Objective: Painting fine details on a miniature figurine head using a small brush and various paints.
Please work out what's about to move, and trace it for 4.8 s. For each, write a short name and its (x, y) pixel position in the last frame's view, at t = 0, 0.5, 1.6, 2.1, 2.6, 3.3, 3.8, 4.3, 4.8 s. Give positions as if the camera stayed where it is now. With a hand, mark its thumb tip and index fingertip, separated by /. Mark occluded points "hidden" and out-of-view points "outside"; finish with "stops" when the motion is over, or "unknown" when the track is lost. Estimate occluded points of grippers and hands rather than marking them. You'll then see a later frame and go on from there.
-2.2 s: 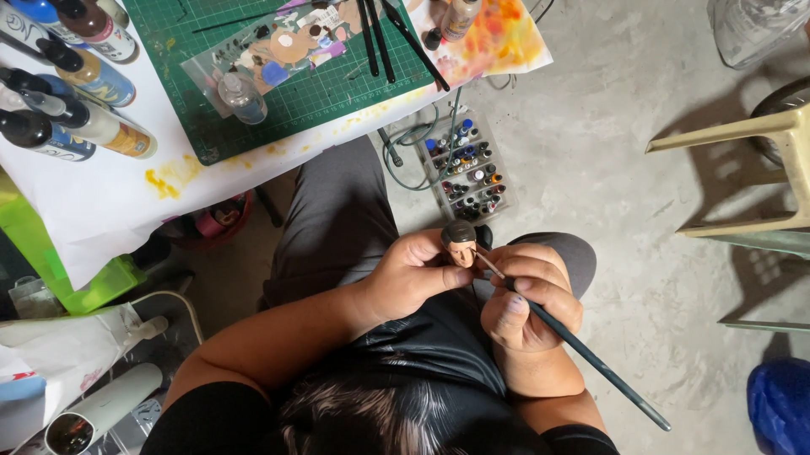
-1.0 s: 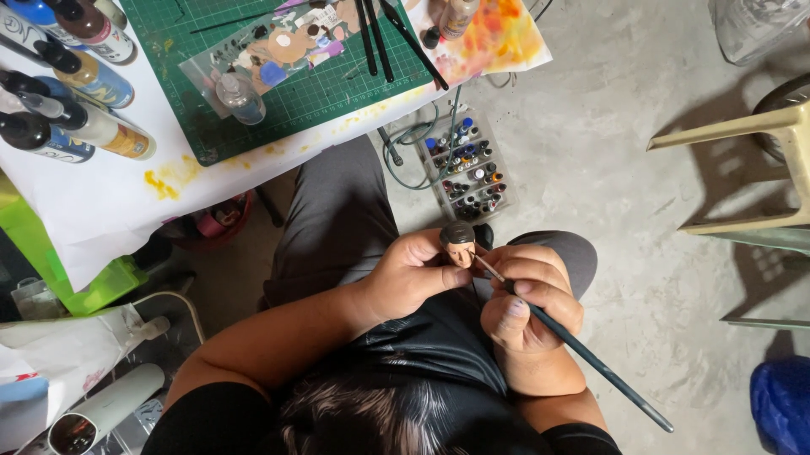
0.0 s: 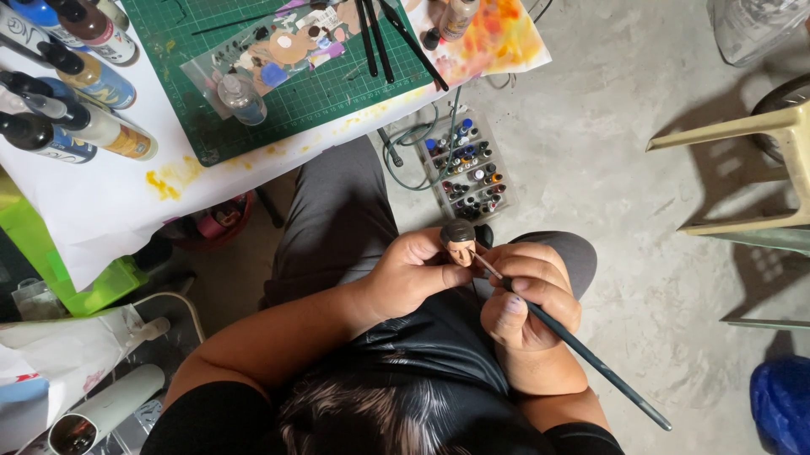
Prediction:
long dark fine-tipped paintbrush: (573, 341) (573, 341) (570, 341) (601, 323) (599, 306) (606, 299) (604, 297) stops
left hand: (478, 273)/(469, 265) (476, 274)/(468, 265) (477, 275)/(468, 267) (475, 275)/(466, 273) (471, 265)/(463, 266) (475, 261)/(466, 257) (474, 258)/(467, 252) stops
right hand: (512, 298)/(515, 292) (511, 298)/(517, 291) (509, 297)/(512, 291) (553, 300)/(545, 288) (561, 284)/(561, 273) (558, 277)/(565, 271) (556, 274)/(565, 268) (554, 273)/(561, 267) (551, 274)/(558, 268)

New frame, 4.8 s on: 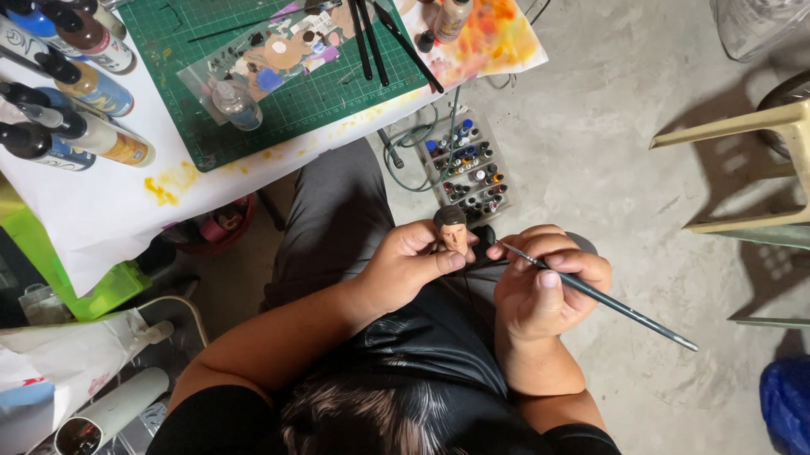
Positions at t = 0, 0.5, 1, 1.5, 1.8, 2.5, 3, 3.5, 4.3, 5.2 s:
miniature figurine head: (452, 229) (453, 233) (450, 215) (458, 193) (461, 193) (460, 194) (471, 202) (468, 209) (470, 209) (486, 174)
long dark fine-tipped paintbrush: (597, 296) (598, 297) (602, 293) (613, 295) (615, 294) (606, 293) (547, 321) (522, 327) (527, 330) (584, 324)
left hand: (470, 256)/(463, 251) (467, 257)/(461, 257) (467, 242)/(460, 241) (475, 218)/(471, 217) (479, 221)/(472, 216) (479, 221)/(470, 217) (494, 229)/(486, 224) (490, 231)/(485, 233) (489, 236)/(483, 237) (501, 204)/(491, 206)
right hand: (548, 275)/(556, 268) (547, 275)/(554, 269) (550, 269)/(559, 266) (564, 272)/(572, 267) (566, 270)/(575, 265) (557, 269)/(564, 262) (510, 295)/(522, 287) (487, 294)/(504, 291) (488, 294)/(502, 289) (549, 284)/(565, 279)

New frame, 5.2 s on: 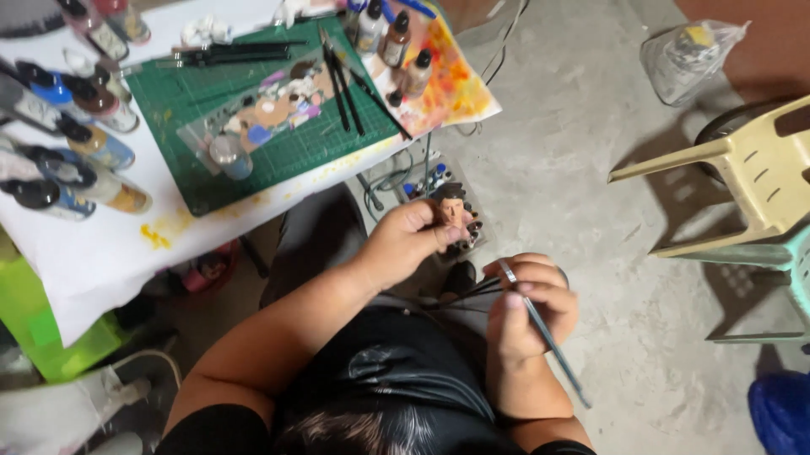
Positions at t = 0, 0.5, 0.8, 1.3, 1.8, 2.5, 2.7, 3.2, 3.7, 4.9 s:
miniature figurine head: (451, 206) (507, 162) (515, 163) (520, 164) (525, 167) (534, 165) (535, 166) (533, 159) (529, 158) (515, 156)
long dark fine-tipped paintbrush: (544, 331) (548, 265) (540, 257) stops
left hand: (465, 231)/(457, 233) (509, 191)/(507, 193) (516, 191)/(519, 189) (520, 194)/(524, 188) (525, 194)/(528, 191) (540, 198)/(536, 197) (541, 198)/(535, 198) (540, 194)/(535, 194) (538, 188)/(537, 189) (520, 187)/(527, 184)
right hand: (511, 297)/(525, 293) (532, 238)/(536, 237) (521, 233)/(525, 230) stops

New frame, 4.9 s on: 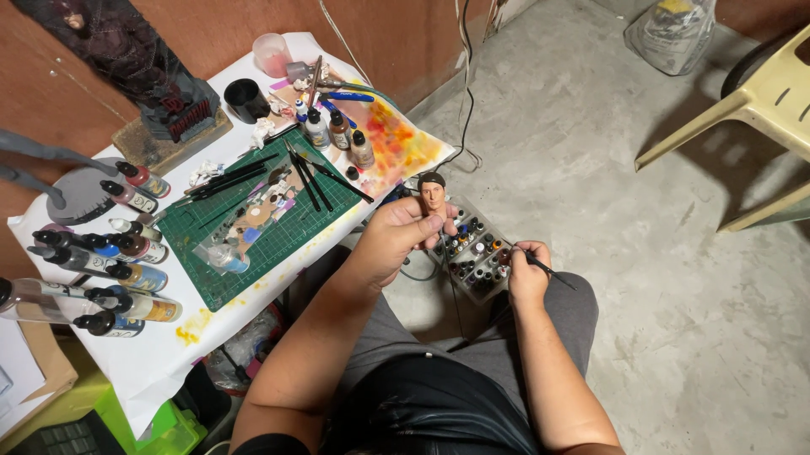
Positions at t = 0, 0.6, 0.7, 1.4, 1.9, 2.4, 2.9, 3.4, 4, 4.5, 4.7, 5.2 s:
miniature figurine head: (432, 192) (436, 200) (437, 201) (436, 201) (403, 248) (408, 274) (400, 271) (399, 268) (401, 266) stops
long dark fine-tipped paintbrush: (539, 264) (538, 263) (538, 263) (537, 262) (536, 257) (440, 231) (317, 175) (312, 165) (337, 175) stops
left hand: (443, 216)/(454, 211) (449, 227)/(454, 218) (450, 227)/(455, 217) (447, 228)/(452, 216) (415, 262)/(411, 263) (415, 280)/(410, 277) (406, 281)/(398, 282) (404, 279)/(399, 279) (403, 279)/(404, 281) (409, 278)/(407, 277) (410, 278)/(408, 276) (403, 270)/(402, 268)
right hand: (513, 248)/(515, 244) (512, 249)/(513, 245) (512, 249)/(514, 245) (512, 249)/(513, 245) (514, 243)/(514, 238) (428, 235)/(423, 227) (328, 206)/(317, 198) (317, 189)/(308, 184) (279, 225)/(277, 250) (307, 281)/(317, 259) (294, 293)/(305, 256) (226, 268)/(229, 229)

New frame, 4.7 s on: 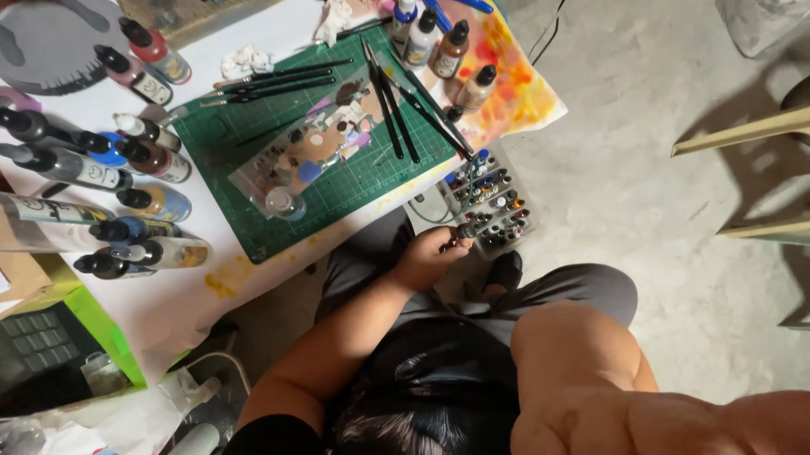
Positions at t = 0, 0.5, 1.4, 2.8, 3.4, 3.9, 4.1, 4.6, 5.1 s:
miniature figurine head: (464, 235) (466, 229) (462, 225) (455, 223) (460, 221) (455, 222) (452, 223) (458, 222) (462, 222)
small clear dropper bottle: (285, 202) (285, 202) (358, 127) (320, 140) (325, 139) (322, 138) (323, 139) (251, 206) (223, 223)
left hand: (471, 249)/(467, 245) (463, 238)/(460, 233) (469, 242)/(465, 239) (461, 241)/(454, 241) (463, 239)/(459, 241) (462, 237)/(457, 238) (459, 238)/(454, 238) (464, 233)/(464, 236) (464, 231)/(462, 233)
right hand: (502, 368)/(516, 310) (298, 228)/(311, 177) (349, 146)/(347, 109) (322, 128)/(301, 127) (330, 125)/(307, 123) (326, 126)/(303, 123) (326, 125)/(305, 124) (249, 230)/(230, 190) (219, 243)/(216, 206)

